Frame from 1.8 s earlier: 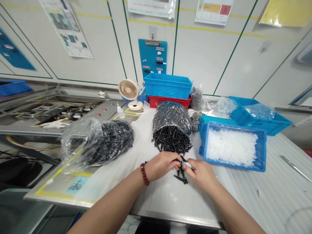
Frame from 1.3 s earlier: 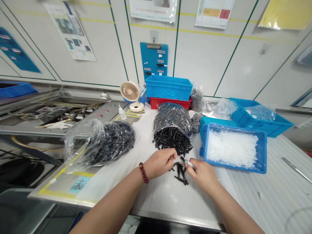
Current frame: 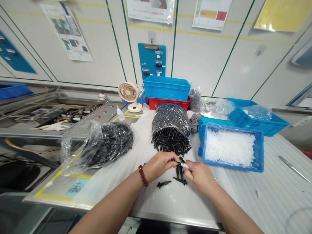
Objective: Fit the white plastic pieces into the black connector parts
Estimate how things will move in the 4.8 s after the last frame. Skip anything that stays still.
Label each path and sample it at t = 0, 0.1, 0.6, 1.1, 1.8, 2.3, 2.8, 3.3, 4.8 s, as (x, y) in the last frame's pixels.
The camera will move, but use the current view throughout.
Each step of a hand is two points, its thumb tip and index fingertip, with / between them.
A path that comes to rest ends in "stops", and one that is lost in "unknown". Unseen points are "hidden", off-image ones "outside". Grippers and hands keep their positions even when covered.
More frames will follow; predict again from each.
black plastic connector: (175, 162) (175, 163) (176, 162) (176, 163) (175, 164) (163, 171) (160, 177) stops
black plastic connector: hidden hidden hidden hidden hidden hidden (159, 154) (176, 157) (177, 164)
left hand: (175, 164)/(177, 165) (175, 165)/(178, 166) (178, 164)/(181, 165) (176, 164)/(181, 165) (177, 166)/(181, 167) (162, 168)/(166, 168) (161, 158)/(163, 158) (174, 159)/(176, 159) (178, 164)/(181, 165)
right hand: (185, 167)/(187, 172) (184, 168)/(187, 173) (185, 167)/(186, 172) (185, 168)/(187, 173) (182, 166)/(188, 172) (184, 163)/(190, 171) (186, 162)/(185, 165) (187, 163)/(187, 169) (183, 166)/(187, 173)

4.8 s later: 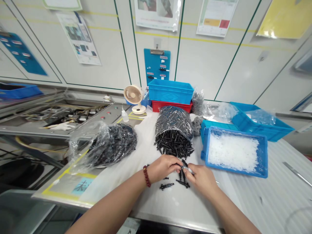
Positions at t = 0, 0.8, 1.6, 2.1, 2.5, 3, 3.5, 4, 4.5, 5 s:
small silver metal insertion tool: (188, 170) (193, 167) (188, 163) (187, 166) (184, 169) (184, 169) (187, 169) (188, 171) (195, 165) (190, 163)
black plastic connector: (180, 166) (170, 171) stops
black plastic connector: hidden (161, 160) (175, 157) (178, 163) (177, 166) (178, 165) (179, 166) (179, 167) (165, 160) hidden
left hand: (181, 166)/(184, 167) (166, 155)/(166, 158) (174, 156)/(179, 157) (178, 163)/(178, 164) (179, 168)/(179, 168) (180, 168)/(182, 167) (180, 167)/(182, 167) (180, 169)/(183, 169) (173, 161)/(174, 165) (181, 172)/(182, 173)
right hand: (186, 169)/(190, 176) (188, 165)/(193, 174) (189, 165)/(188, 170) (188, 168)/(189, 174) (186, 172)/(185, 176) (187, 170)/(186, 175) (186, 170)/(187, 176) (184, 169)/(189, 176) (189, 162)/(195, 171) (190, 164)/(188, 167)

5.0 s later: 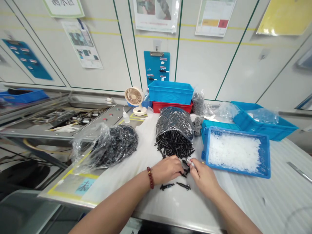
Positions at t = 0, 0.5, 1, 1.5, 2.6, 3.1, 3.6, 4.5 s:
small silver metal insertion tool: (191, 163) (187, 166) (185, 170) (184, 168) (188, 170) (188, 161) (187, 163) (184, 169)
black plastic connector: (182, 173) (178, 162) (178, 167) (177, 164) (180, 168) hidden hidden hidden
black plastic connector: (184, 185) (184, 185) (184, 185) (184, 185) (184, 185) (185, 185) (173, 156) (177, 165)
left hand: (181, 173)/(183, 173) (176, 162)/(179, 161) (179, 169)/(180, 168) (179, 166)/(182, 166) (180, 168)/(182, 168) (185, 185)/(184, 178) (174, 156)/(178, 156) (179, 168)/(181, 167)
right hand: (191, 165)/(189, 167) (189, 168)/(187, 172) (186, 171)/(187, 176) (188, 171)/(183, 173) (185, 170)/(190, 177) (189, 164)/(186, 161) (189, 167)/(187, 170) (185, 170)/(186, 176)

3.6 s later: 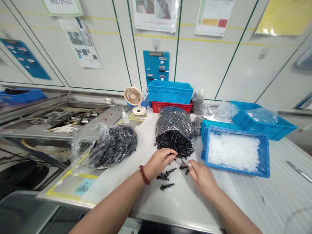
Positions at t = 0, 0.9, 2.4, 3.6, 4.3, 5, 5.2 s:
small silver metal insertion tool: (187, 162) (184, 168) (189, 170) (188, 161) (184, 166) (187, 171) (183, 168)
black plastic connector: (174, 156) (177, 165) (180, 168) hidden hidden hidden hidden
black plastic connector: (183, 167) hidden hidden (185, 168) (174, 162) (178, 167) (175, 164)
left hand: (174, 156)/(178, 156) (179, 167)/(181, 166) (180, 168)/(183, 169) (182, 167)/(183, 167) (173, 163)/(176, 164) (177, 170)/(180, 168) (176, 165)/(180, 167)
right hand: (189, 166)/(187, 170) (185, 170)/(186, 175) (185, 170)/(191, 178) (191, 164)/(187, 165) (189, 171)/(187, 173) (185, 170)/(189, 178) (188, 172)/(184, 173)

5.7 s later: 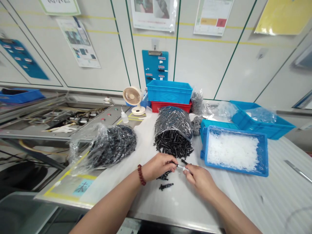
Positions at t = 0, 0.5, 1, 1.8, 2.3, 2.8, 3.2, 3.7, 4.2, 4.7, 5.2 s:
small silver metal insertion tool: (183, 168) (186, 171) (187, 170) (192, 166) (190, 170) (189, 171) (199, 165) (223, 155) (219, 153) (191, 161) (189, 162)
black plastic connector: (174, 164) (176, 167) (177, 167) (176, 164) (179, 167) (178, 167) (178, 164) (175, 161) (179, 165) hidden hidden
black plastic connector: (185, 162) (185, 162) (185, 162) (185, 162) (185, 162) (185, 162) (185, 162) (185, 162) (185, 162) (183, 163) (176, 154)
left hand: (174, 165)/(178, 167) (177, 169)/(179, 170) (176, 170)/(179, 170) (174, 168)/(177, 167) (179, 170)/(179, 169) (178, 170)/(179, 168) (177, 167)/(177, 165) (176, 166)/(177, 159) (177, 165)/(185, 164) (183, 163)/(184, 164) (173, 156)/(178, 154)
right hand: (186, 170)/(186, 176) (183, 170)/(190, 178) (183, 170)/(190, 177) (186, 167)/(188, 170) (184, 170)/(182, 174) (190, 171)/(182, 167) (201, 163)/(194, 159) (215, 151)/(215, 155) (213, 154)/(213, 153) (193, 164)/(186, 159) (192, 165)/(187, 167)

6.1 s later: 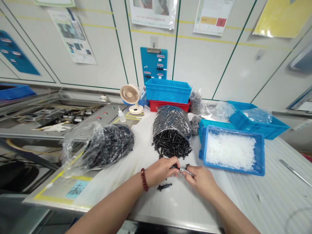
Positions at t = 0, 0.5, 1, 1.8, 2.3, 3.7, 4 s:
small silver metal insertion tool: (186, 172) (183, 168) (183, 168) (186, 170) (186, 170) (192, 167) (193, 165)
left hand: (178, 170)/(179, 169) (177, 166)/(179, 166) (176, 165)/(178, 166) (177, 168)/(179, 170) (177, 168)/(179, 169) (184, 166)/(183, 166) (186, 173)/(183, 171)
right hand: (185, 172)/(189, 179) (188, 173)/(182, 173) (188, 173)/(181, 173) (184, 171)/(191, 179) (184, 171)/(187, 177) (186, 167)/(191, 173) (188, 166)/(188, 165)

